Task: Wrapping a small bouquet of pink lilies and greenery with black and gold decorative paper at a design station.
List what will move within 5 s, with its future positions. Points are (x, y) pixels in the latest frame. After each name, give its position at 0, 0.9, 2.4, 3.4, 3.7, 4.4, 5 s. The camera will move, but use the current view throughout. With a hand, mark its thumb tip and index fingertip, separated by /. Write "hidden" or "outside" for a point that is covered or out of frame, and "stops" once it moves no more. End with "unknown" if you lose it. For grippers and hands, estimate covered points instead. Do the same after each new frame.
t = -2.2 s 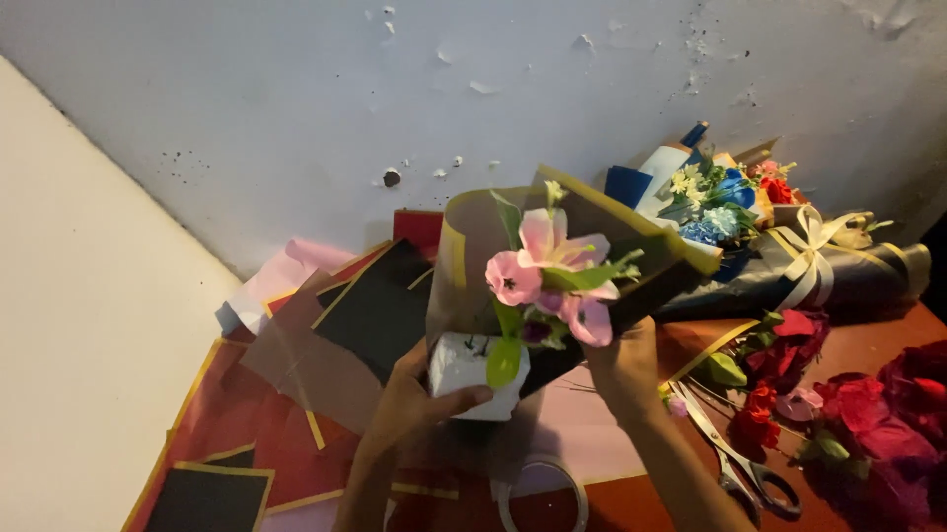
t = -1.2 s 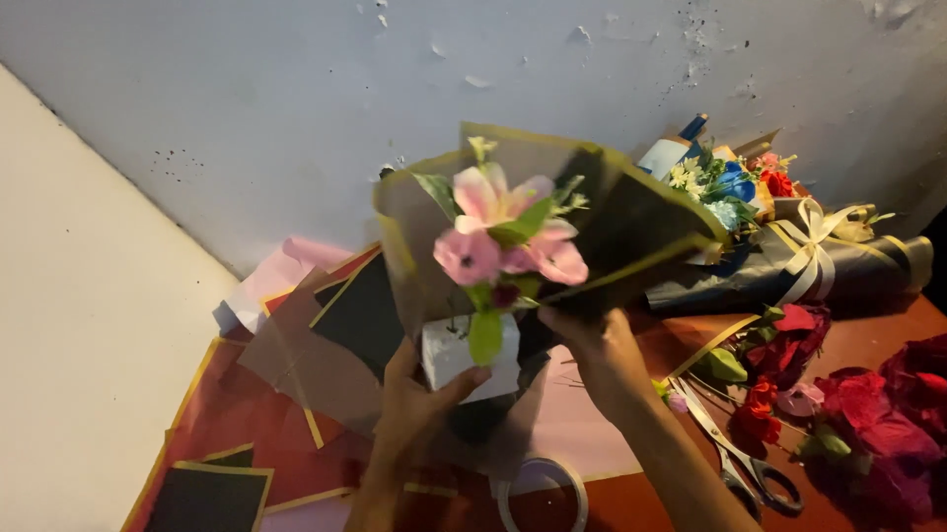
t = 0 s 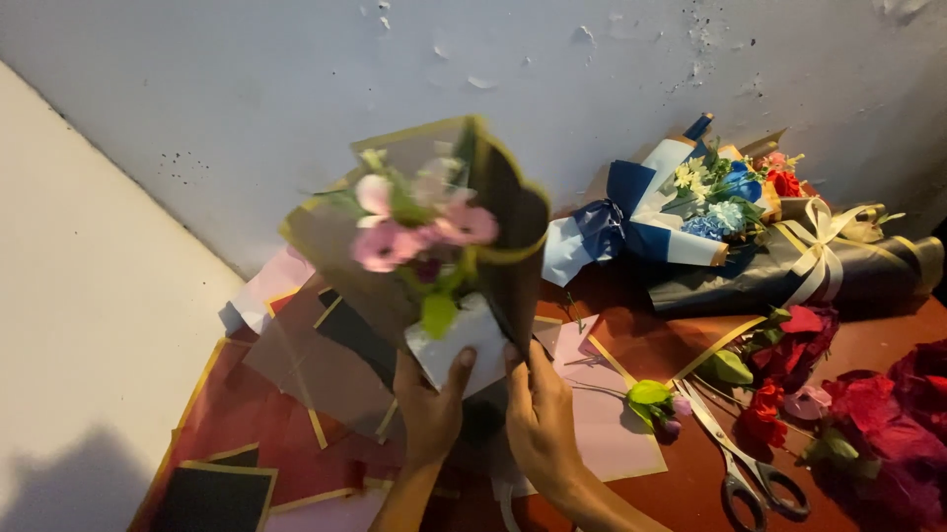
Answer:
pink lily bouquet with foam base and translucent wrap: (422, 263) (422, 263) (420, 265) (434, 282) (437, 283) (408, 269) (427, 283)
black wrapping sheet with gold border: (512, 251) (543, 244) (488, 259) (512, 290) (531, 278) (507, 262) (523, 269)
left hand: (465, 352)/(442, 333) (459, 353)/(421, 313) (467, 355)/(439, 323) (480, 371)/(438, 343) (484, 376)/(429, 343) (461, 371)/(421, 329) (479, 365)/(438, 334)
right hand: (520, 362)/(500, 368) (526, 339)/(502, 335) (510, 355)/(515, 328) (523, 380)/(500, 338) (521, 369)/(501, 333) (525, 344)/(513, 347) (534, 340)/(532, 334)

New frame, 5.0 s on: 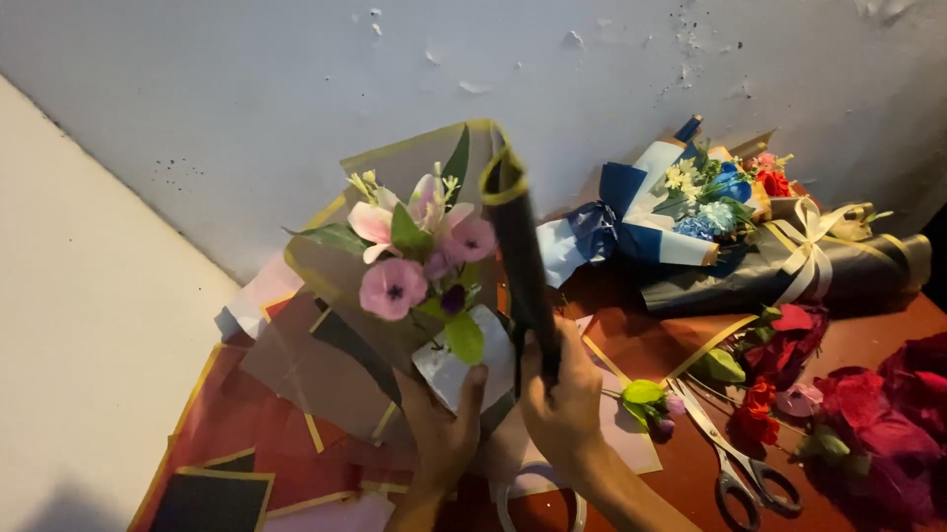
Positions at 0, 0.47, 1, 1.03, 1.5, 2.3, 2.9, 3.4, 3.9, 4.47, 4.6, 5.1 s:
pink lily bouquet with foam base and translucent wrap: (426, 284) (421, 266) (439, 277) (438, 275) (457, 282) (450, 277) (432, 283) (363, 340) (361, 336) (403, 306) (402, 300) (419, 303)
black wrapping sheet with gold border: (521, 269) (535, 253) (584, 272) (580, 274) (571, 279) (584, 271) (578, 270) (496, 289) (466, 292) (497, 287) (496, 289) (526, 296)
left hand: (478, 365)/(437, 334) (477, 358)/(428, 340) (484, 372)/(437, 337) (483, 373)/(436, 337) (489, 380)/(449, 341) (486, 377)/(457, 335) (479, 399)/(468, 362) (300, 234)/(408, 204) (288, 218)/(394, 199) (370, 340)/(363, 346) (501, 442)/(495, 399) (512, 401)/(506, 395)
right hand: (532, 340)/(530, 334) (536, 339)/(534, 318) (523, 351)/(510, 331) (521, 355)/(506, 335) (499, 372)/(506, 351) (503, 369)/(498, 378) (500, 375)/(515, 372) (477, 415)/(496, 407) (479, 412)/(473, 359) (495, 389)/(499, 339) (504, 390)/(509, 344) (554, 370)/(534, 359)

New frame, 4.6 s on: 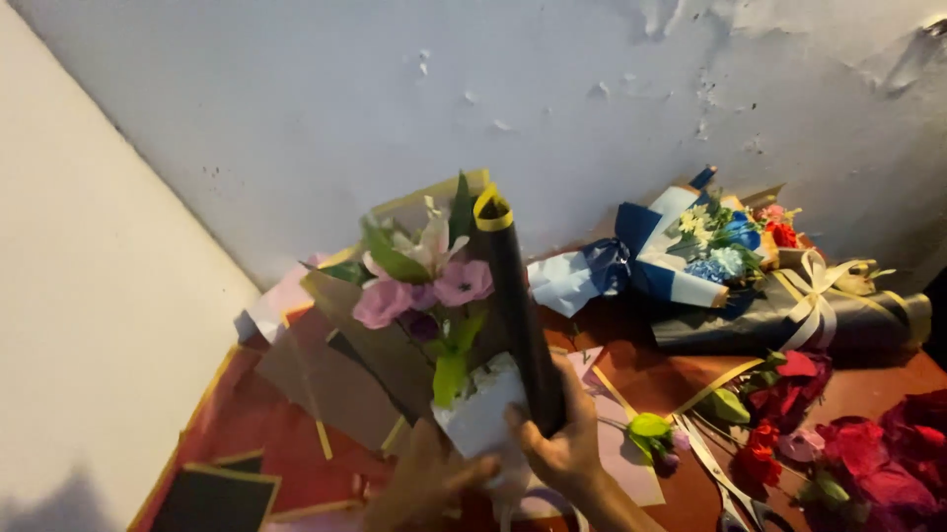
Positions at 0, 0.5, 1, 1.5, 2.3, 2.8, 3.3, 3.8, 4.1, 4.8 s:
pink lily bouquet with foam base and translucent wrap: (429, 318) (443, 321) (442, 330) (422, 317) (416, 308) (418, 306) (406, 308) (424, 327) (415, 326) (444, 334)
black wrapping sheet with gold border: (519, 313) (546, 322) (546, 326) (507, 329) (496, 333) (501, 322) (488, 320) (512, 330) (514, 325) (535, 332)
left hand: (519, 461)/(512, 419) (528, 423)/(521, 417) (514, 433)/(501, 402) (479, 412)/(466, 387) (461, 401)/(447, 385) (461, 394)/(452, 377) (468, 396)/(447, 373) (488, 409)/(465, 395) (466, 410)/(439, 378) (497, 414)/(476, 392)
right hand: (522, 411)/(529, 367) (571, 395)/(550, 384) (543, 416)/(532, 379) (496, 448)/(515, 407) (482, 414)/(487, 382) (492, 401)/(486, 366) (489, 409)/(501, 391) (502, 401)/(511, 409) (515, 397)/(525, 368) (536, 397)/(541, 404)

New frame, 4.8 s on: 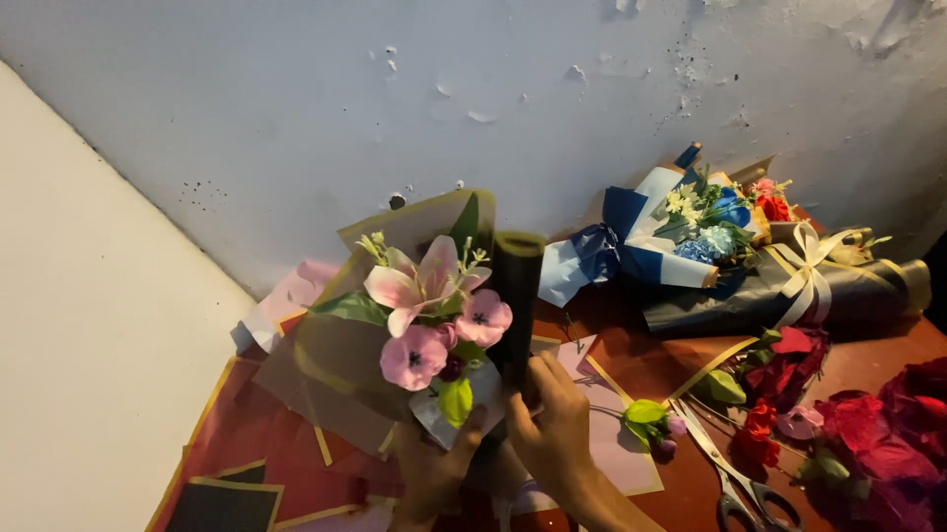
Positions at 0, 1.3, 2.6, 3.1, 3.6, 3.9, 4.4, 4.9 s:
pink lily bouquet with foam base and translucent wrap: (425, 332) (410, 319) (390, 317) (352, 296) (344, 304) (347, 303) (344, 301) (358, 296)
black wrapping sheet with gold border: (515, 325) (504, 320) (483, 320) (440, 312) stops
left hand: (481, 409)/(461, 389) (461, 409)/(444, 379) (487, 413)/(453, 384) (444, 397)/(426, 389) (442, 399)/(415, 380) (440, 398)/(409, 371) (432, 400)/(399, 369) (443, 403)/(406, 361)
right hand: (519, 390)/(524, 396) (491, 406)/(481, 377) (499, 410)/(492, 354) (452, 417)/(465, 350) (469, 406)/(459, 361) (455, 422)/(459, 371) (464, 420)/(458, 374) (448, 432)/(465, 380)

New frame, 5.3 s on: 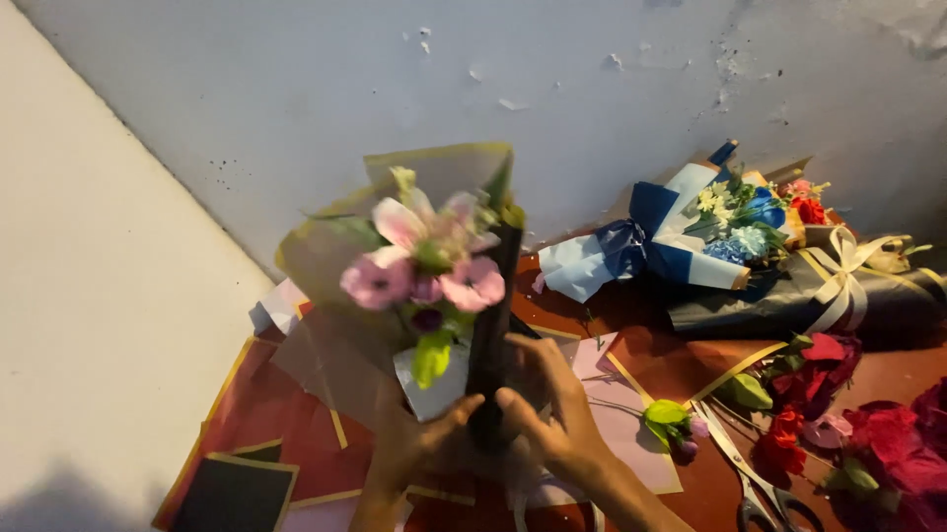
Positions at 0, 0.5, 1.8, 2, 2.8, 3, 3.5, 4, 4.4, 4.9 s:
pink lily bouquet with foam base and translucent wrap: (414, 288) (441, 309) (426, 303) (398, 297) (394, 288) (394, 286) (404, 282) (451, 292) (399, 287) (441, 303)
black wrapping sheet with gold border: (494, 328) (525, 349) (515, 345) (497, 345) (511, 355) (506, 353) (529, 344) (544, 344) (577, 351) (559, 356)
left hand: (479, 398)/(449, 362) (502, 422)/(480, 377) (492, 413)/(470, 373) (475, 405)/(449, 365) (465, 414)/(440, 367) (467, 411)/(453, 396) (460, 383)/(438, 352) (478, 376)/(455, 348) (367, 366)/(424, 356) (409, 376)/(442, 381)
right hand: (496, 396)/(498, 350) (494, 420)/(486, 375) (501, 405)/(482, 353) (487, 424)/(476, 383) (468, 439)/(500, 356) (467, 429)/(499, 345) (496, 382)/(505, 362) (512, 381)/(515, 357) (547, 362)/(571, 343) (505, 396)/(483, 372)

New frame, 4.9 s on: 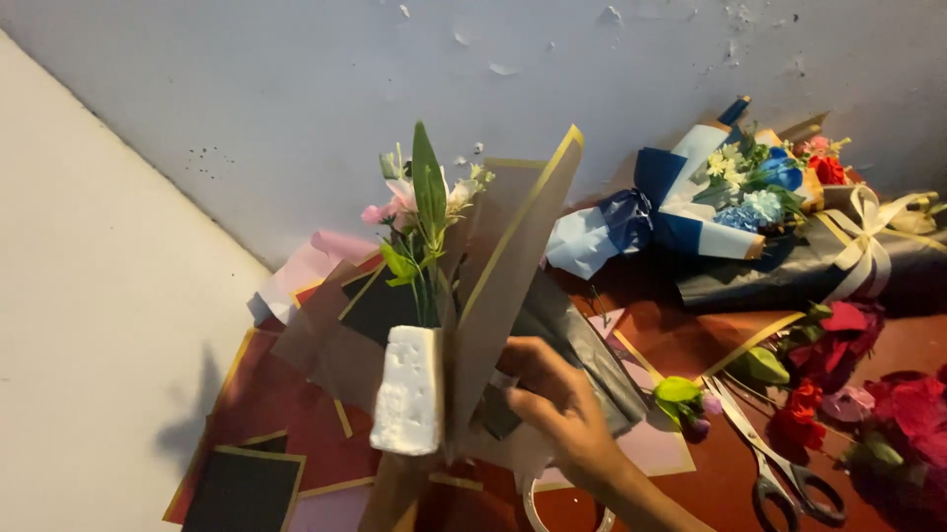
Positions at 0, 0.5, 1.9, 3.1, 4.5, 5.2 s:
pink lily bouquet with foam base and translucent wrap: (441, 288) (428, 281) (440, 280) (462, 326) (524, 336) (443, 294)
left hand: (411, 365)/(446, 368) (427, 378)/(424, 334) (460, 387)/(433, 332) (472, 432)/(471, 363) (496, 432)/(489, 361) (462, 381)/(444, 333)
right hand: (508, 386)/(484, 361) (504, 380)/(511, 378) (506, 385)/(503, 368) (522, 358)/(510, 337) (651, 302)/(626, 324) (525, 189)/(514, 191)

